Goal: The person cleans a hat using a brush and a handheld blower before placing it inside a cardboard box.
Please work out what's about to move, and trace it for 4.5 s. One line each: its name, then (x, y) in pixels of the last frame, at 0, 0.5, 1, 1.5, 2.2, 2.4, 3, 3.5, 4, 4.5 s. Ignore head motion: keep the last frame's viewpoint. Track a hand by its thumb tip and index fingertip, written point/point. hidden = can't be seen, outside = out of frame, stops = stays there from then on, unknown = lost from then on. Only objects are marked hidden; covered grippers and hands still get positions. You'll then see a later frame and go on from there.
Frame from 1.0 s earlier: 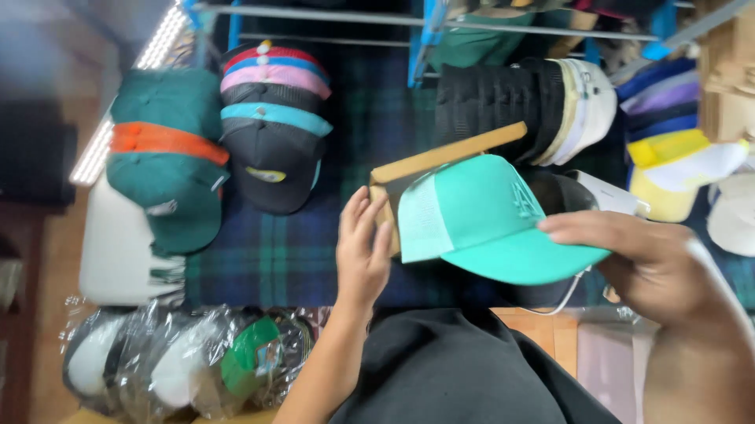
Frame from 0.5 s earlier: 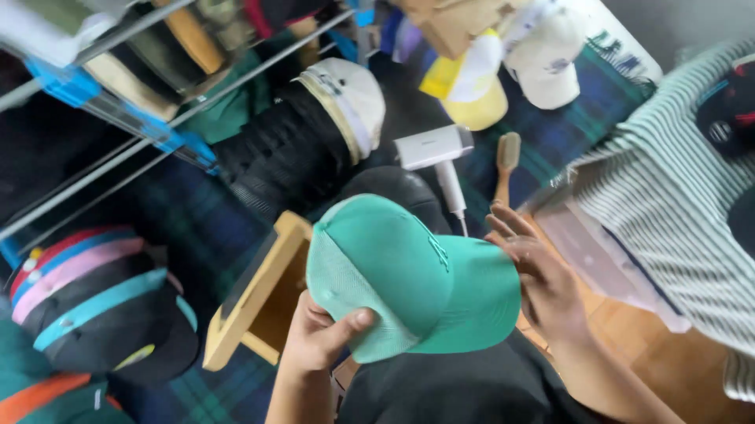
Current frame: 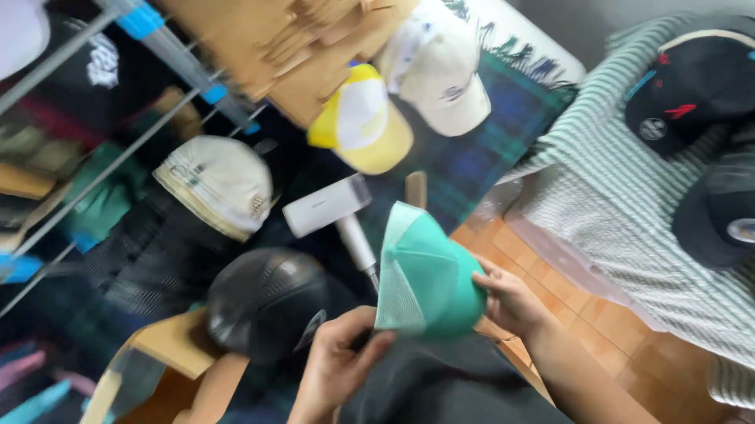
mint green trucker cap: (427, 277) (402, 156) stops
black cap with red logo and round sticker: (690, 100) (690, 100) (690, 100) (690, 100) (690, 100) (679, 101) (654, 158) (657, 201) (641, 199) (663, 183)
black cap with blue brim: hidden hidden hidden hidden hidden hidden (749, 58) (706, 79) (707, 141) (699, 146)
cream cap with red brim: (705, 38) (705, 38) (705, 38) (705, 38) (705, 38) (705, 38) (705, 38) (705, 38) (705, 38) (685, 93)
left hand: (392, 335)/(387, 331) (422, 287)/(428, 278) (429, 314)/(439, 307) (629, 289)/(629, 288) (705, 144)/(695, 137) (686, 127)/(666, 115) (622, 143)/(604, 134) (618, 155)/(616, 150) (604, 162)/(602, 157) (630, 153)/(626, 143)
right hand: (473, 275)/(455, 255) (443, 189)/(442, 183) (563, 342)/(554, 330) (708, 356)/(695, 340) outside outside (705, 131)/(710, 124) (717, 88)/(747, 54) (751, 144)/(735, 133) (719, 87)/(753, 52)

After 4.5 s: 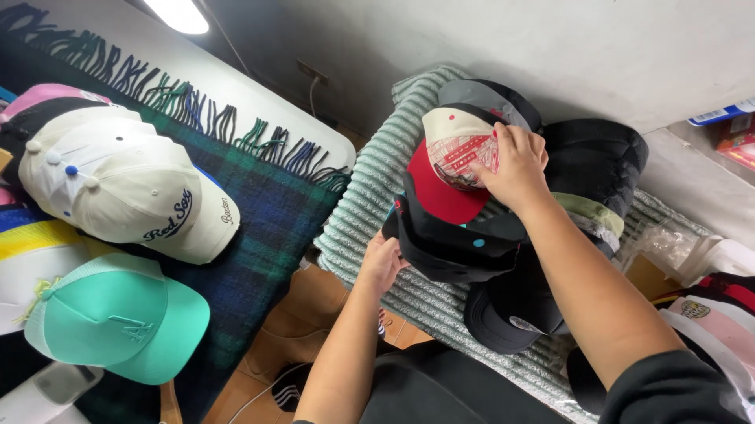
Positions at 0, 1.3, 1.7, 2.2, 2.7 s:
black cap with red logo and round sticker: (454, 261) (441, 292) (436, 291) (436, 289) (452, 256)
black cap with blue brim: (460, 239) (447, 282) (444, 281) (444, 278) (457, 234)
cream cap with red brim: (460, 159) (467, 251) (458, 248) (464, 243) (470, 199)
black and grey nested caps: (484, 101) (462, 145) (465, 186) (466, 139) (473, 132)
right hand: (472, 168)/(498, 124) (486, 136)/(502, 112) (453, 209)/(456, 182) (475, 177)/(483, 137) (478, 182)/(466, 183)

